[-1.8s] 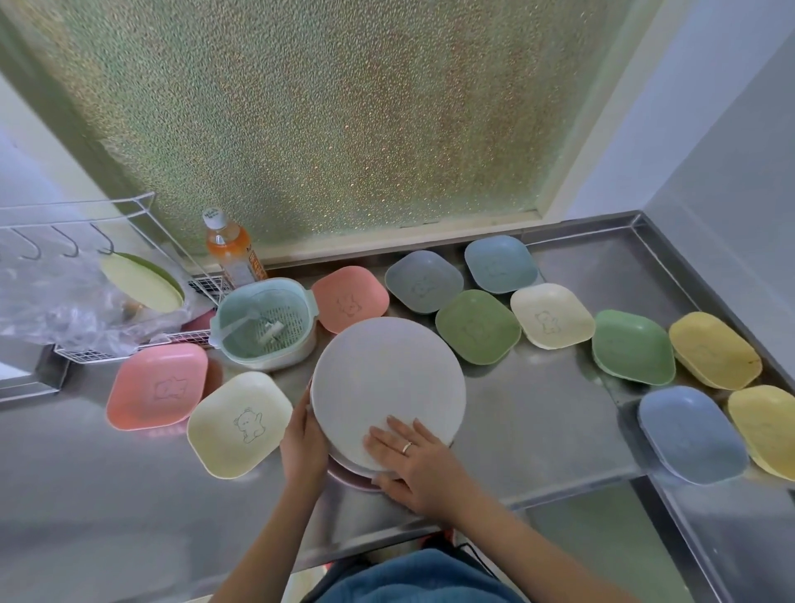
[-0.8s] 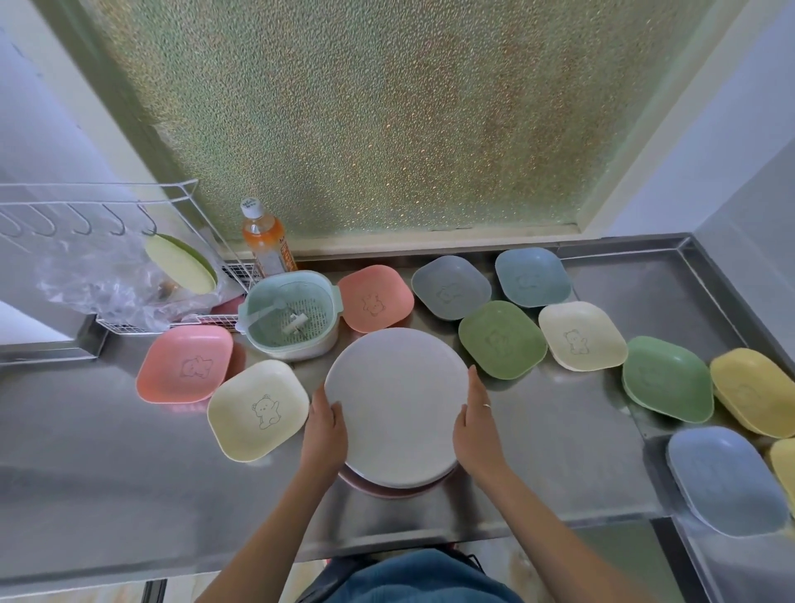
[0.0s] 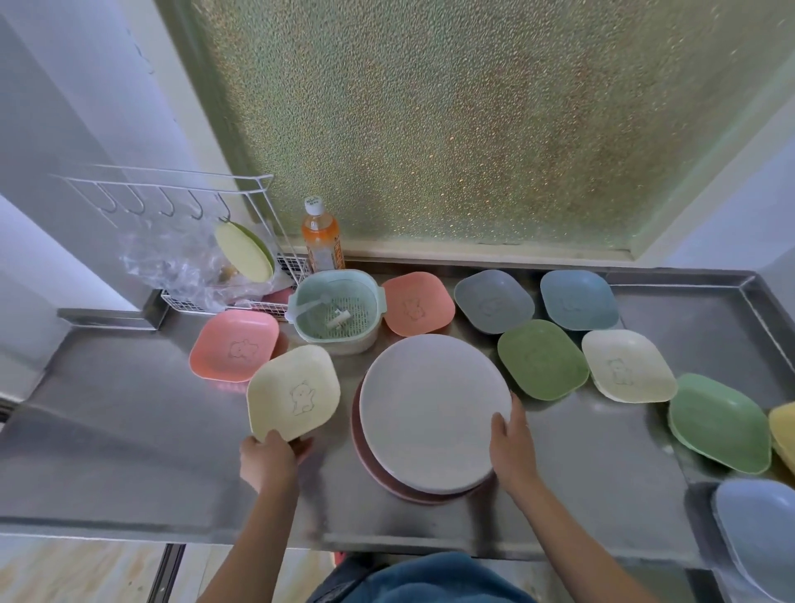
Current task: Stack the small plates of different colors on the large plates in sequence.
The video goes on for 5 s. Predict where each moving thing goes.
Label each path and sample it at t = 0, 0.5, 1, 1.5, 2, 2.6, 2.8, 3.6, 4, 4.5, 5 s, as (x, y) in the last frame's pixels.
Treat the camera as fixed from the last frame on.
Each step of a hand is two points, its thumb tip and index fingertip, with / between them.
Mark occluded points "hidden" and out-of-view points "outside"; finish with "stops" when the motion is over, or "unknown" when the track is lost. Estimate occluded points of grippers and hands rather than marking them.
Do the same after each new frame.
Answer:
small cream square plate: (293, 394) (426, 392) (446, 405) (437, 414) (437, 414) (437, 414) hidden hidden hidden hidden hidden
small pink square plate: (234, 346) (234, 346) (234, 346) (230, 351) (264, 353) (446, 383) (446, 401) (439, 407) hidden hidden hidden
small green square plate: (543, 359) (543, 359) (543, 359) (543, 359) (543, 359) (543, 359) (543, 359) (523, 345) (443, 384) (441, 389) (444, 392)
left hand: (277, 445)/(274, 435) (373, 379)/(378, 379) (359, 351)/(355, 367) (273, 367)/(271, 366) (270, 416)/(278, 401) (407, 433)/(416, 425) (424, 456)/(426, 456) (392, 405)/(391, 393) (385, 405)/(400, 397) (395, 387)/(399, 388) (401, 383)/(405, 381)
right hand: (496, 414)/(508, 389) (497, 411)/(493, 363) (469, 459)/(458, 451) (462, 456)/(454, 426) (428, 410)/(406, 365) (484, 427)/(472, 421) (487, 443)/(476, 442) (510, 388)/(504, 378) (415, 447)/(408, 432) (480, 345)/(477, 325) (497, 342)/(487, 337)

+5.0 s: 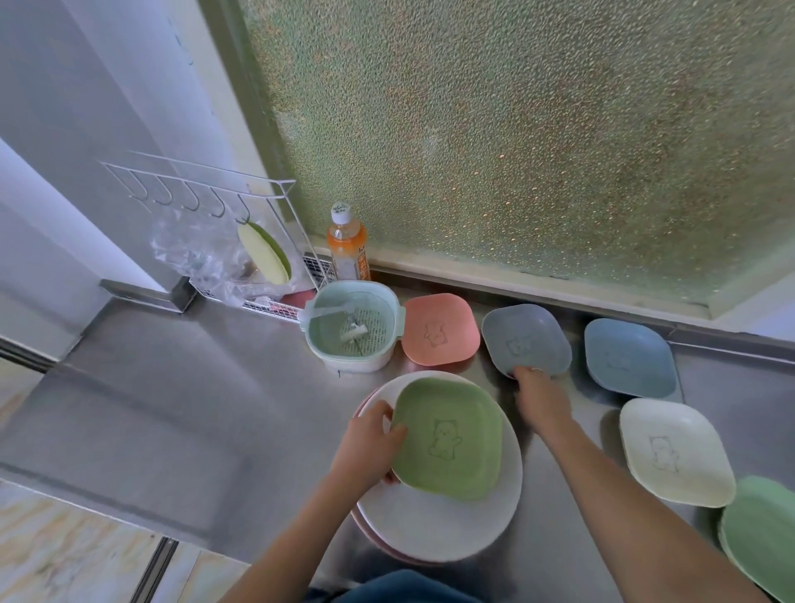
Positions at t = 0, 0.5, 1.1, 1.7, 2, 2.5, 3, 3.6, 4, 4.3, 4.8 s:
small grey-blue square plate: (525, 341) (454, 370) (445, 436) (439, 438) (439, 438) hidden hidden hidden hidden hidden hidden
small cream square plate: (676, 451) (676, 451) (676, 451) (663, 448) (573, 419) (444, 429) (440, 434) (438, 451) stops
small pink square plate: (439, 329) (439, 329) (439, 329) (439, 329) (439, 329) (439, 329) (439, 329) (439, 327) (452, 329) (458, 335) (444, 448)
left hand: (399, 422)/(403, 423) (397, 420)/(396, 421) (395, 424)/(416, 374) (400, 401)/(410, 379) (410, 396)/(408, 376) (400, 388)/(385, 415) (401, 384)/(407, 369) (408, 370)/(407, 383) (410, 370)/(408, 385) (389, 346)/(390, 354) (399, 416)/(390, 418)
right hand: (522, 389)/(512, 379) (489, 425)/(481, 418) (508, 487)/(495, 462) (628, 480)/(622, 474) (560, 470)/(555, 457) (407, 456)/(410, 422) (474, 432)/(487, 398) (453, 357)/(451, 351) (472, 343)/(477, 348) (500, 355)/(511, 343) (438, 373)/(441, 371)

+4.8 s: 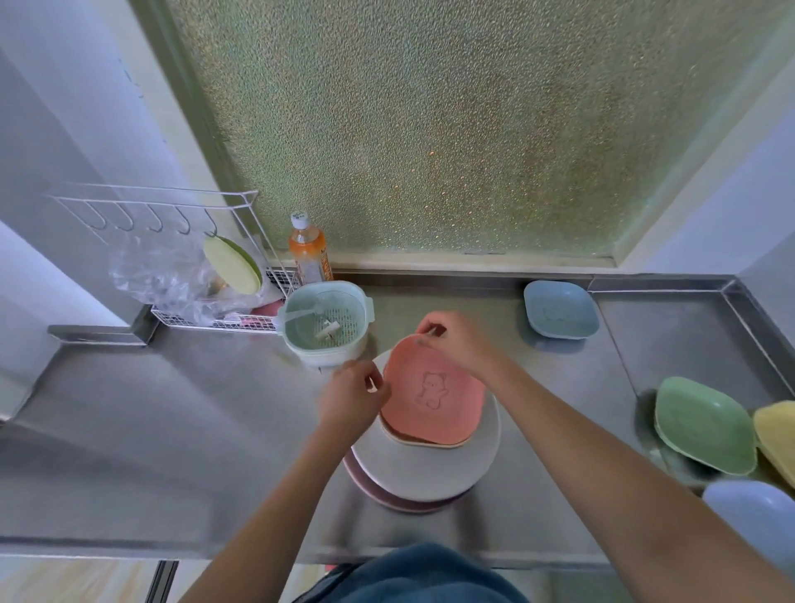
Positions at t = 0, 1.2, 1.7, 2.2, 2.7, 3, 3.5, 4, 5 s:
large white round plate: (424, 425) (424, 422) (511, 420) (553, 421) stops
large pink round plate: (414, 440) (418, 440) (495, 434) (535, 431) stops
small pink square plate: (432, 389) (437, 398) (539, 391) (622, 389) (622, 389) (622, 389) (622, 389) hidden hidden
small grey-blue square plate: (758, 517) (758, 517) (758, 517) (758, 517) (752, 544) (743, 498) (575, 411) (576, 403) hidden
small green square plate: (706, 425) (706, 425) (706, 425) (706, 425) (706, 425) (706, 425) (706, 425) (706, 425) (571, 399)
left hand: (387, 383)/(380, 385) (373, 399)/(360, 388) (463, 392)/(449, 378) (505, 388)/(485, 374) (509, 378)/(488, 360) (510, 375)/(498, 357) (549, 384)/(555, 349) (537, 372)/(547, 343) (535, 351)/(553, 347)
right hand: (414, 339)/(416, 338) (500, 396)/(475, 391) (591, 415)/(569, 411) (667, 444)/(653, 441) (698, 535)/(708, 517) (700, 527)/(691, 510) (631, 456)/(614, 449) (690, 450)/(692, 409) (580, 448)/(560, 432)

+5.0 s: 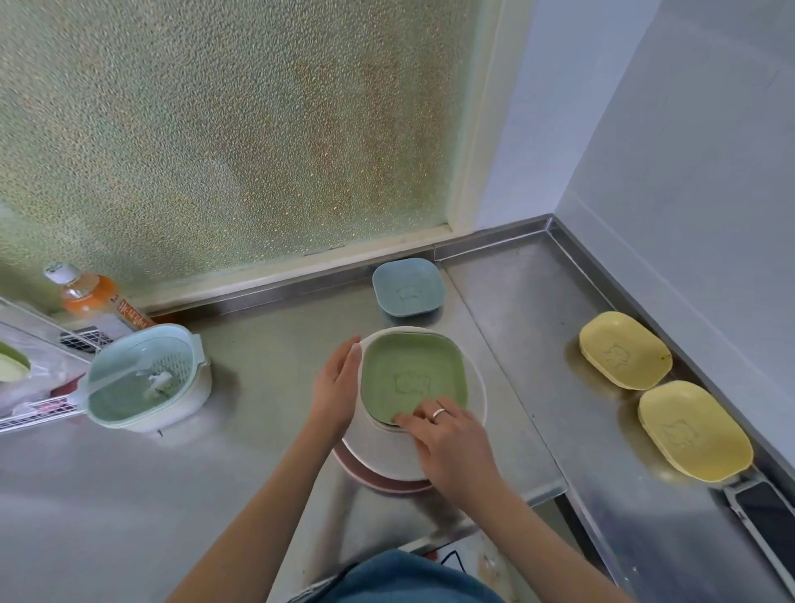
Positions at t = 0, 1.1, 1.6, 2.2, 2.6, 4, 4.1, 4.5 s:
small green square plate: (412, 378) (413, 419) (413, 419) (413, 419) (413, 419) hidden hidden hidden
small teal square plate: (407, 287) (407, 287) (405, 280) (407, 361) (409, 377) (411, 385) (411, 385) hidden
small yellow square plate with dark mark: (625, 351) (625, 351) (625, 351) (625, 351) (625, 351) (528, 338) (501, 312) (413, 382)
left hand: (358, 345)/(374, 335) (353, 343)/(361, 328) (359, 298)/(357, 287) (384, 374)/(382, 365) (382, 367)/(390, 353) (373, 369)/(377, 349) (374, 359)/(381, 350) (373, 340)/(387, 342)
right hand: (417, 428)/(400, 417) (441, 321)/(430, 299) (429, 301)/(430, 301) (434, 406)/(435, 401) (438, 426)/(437, 425) (549, 362)/(541, 360) (523, 362)/(512, 362) (429, 434)/(420, 429)

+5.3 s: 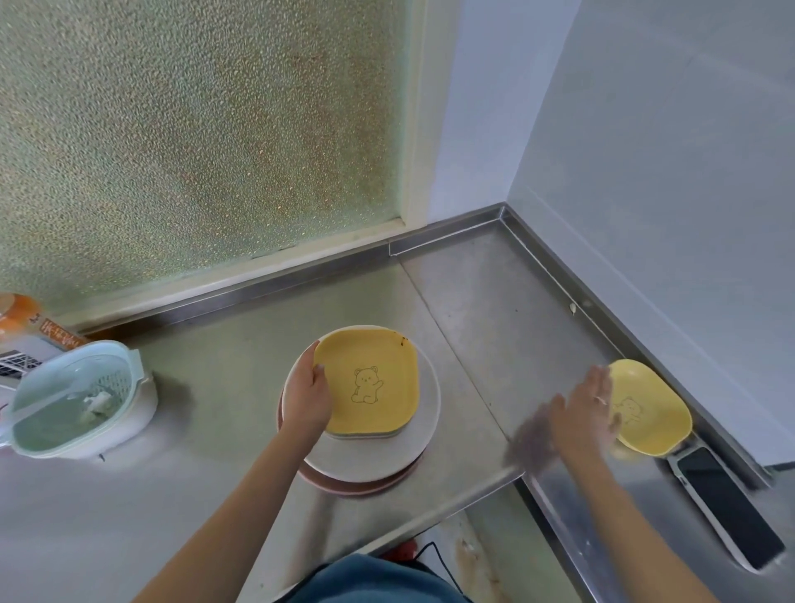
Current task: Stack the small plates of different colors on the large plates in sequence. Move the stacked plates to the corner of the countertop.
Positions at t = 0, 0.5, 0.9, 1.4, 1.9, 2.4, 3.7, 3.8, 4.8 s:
large white round plate: (361, 404) (361, 404) (361, 404) (361, 404) (361, 404) (366, 404) (413, 342) (431, 324) (498, 246)
large pink round plate: (353, 420) (353, 420) (353, 420) (353, 420) (353, 420) (353, 420) (404, 356) (420, 337) (490, 259)
small yellow square plate: (646, 408) (549, 364) (365, 365) (367, 377) (367, 383) (368, 383) (427, 322) (447, 305) (514, 229)
left hand: (317, 366)/(321, 342) (315, 366)/(321, 342) (309, 342)/(344, 355) (324, 381)/(325, 340) (320, 357)/(330, 335) (300, 382)/(295, 358) (353, 344)/(355, 331) (381, 327)/(376, 314) (464, 263)/(438, 258)
right hand: (562, 395)/(598, 366) (539, 406)/(528, 375) (360, 413)/(333, 400) (340, 424)/(333, 415) (405, 386)/(415, 339) (426, 408)/(444, 382) (472, 341)/(466, 336) (491, 326)/(483, 324) (549, 243)/(551, 237)

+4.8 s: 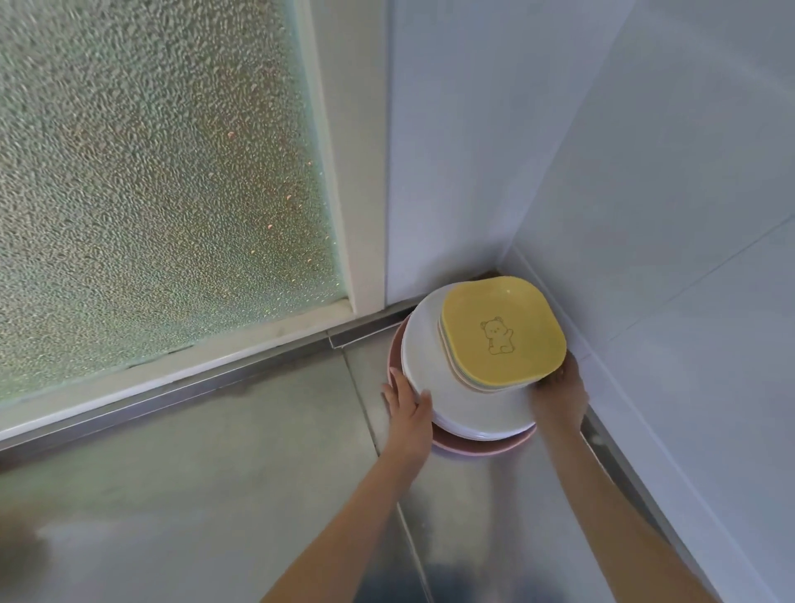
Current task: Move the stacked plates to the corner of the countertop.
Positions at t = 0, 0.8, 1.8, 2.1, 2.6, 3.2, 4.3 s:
small yellow square plate: (502, 331) (499, 328) (499, 332) (498, 333) (493, 346) stops
left hand: (425, 387)/(394, 367) (437, 383)/(396, 357) (410, 361)/(402, 328) (454, 326)/(425, 304) (450, 353)/(421, 325) (424, 359)/(398, 327) (397, 402)/(397, 368)
right hand: (550, 359)/(555, 343) (542, 378)/(558, 346) (548, 358)/(542, 335) (547, 310)/(528, 303) (544, 324)/(526, 314) (578, 348)/(560, 332) (574, 435)/(564, 425)

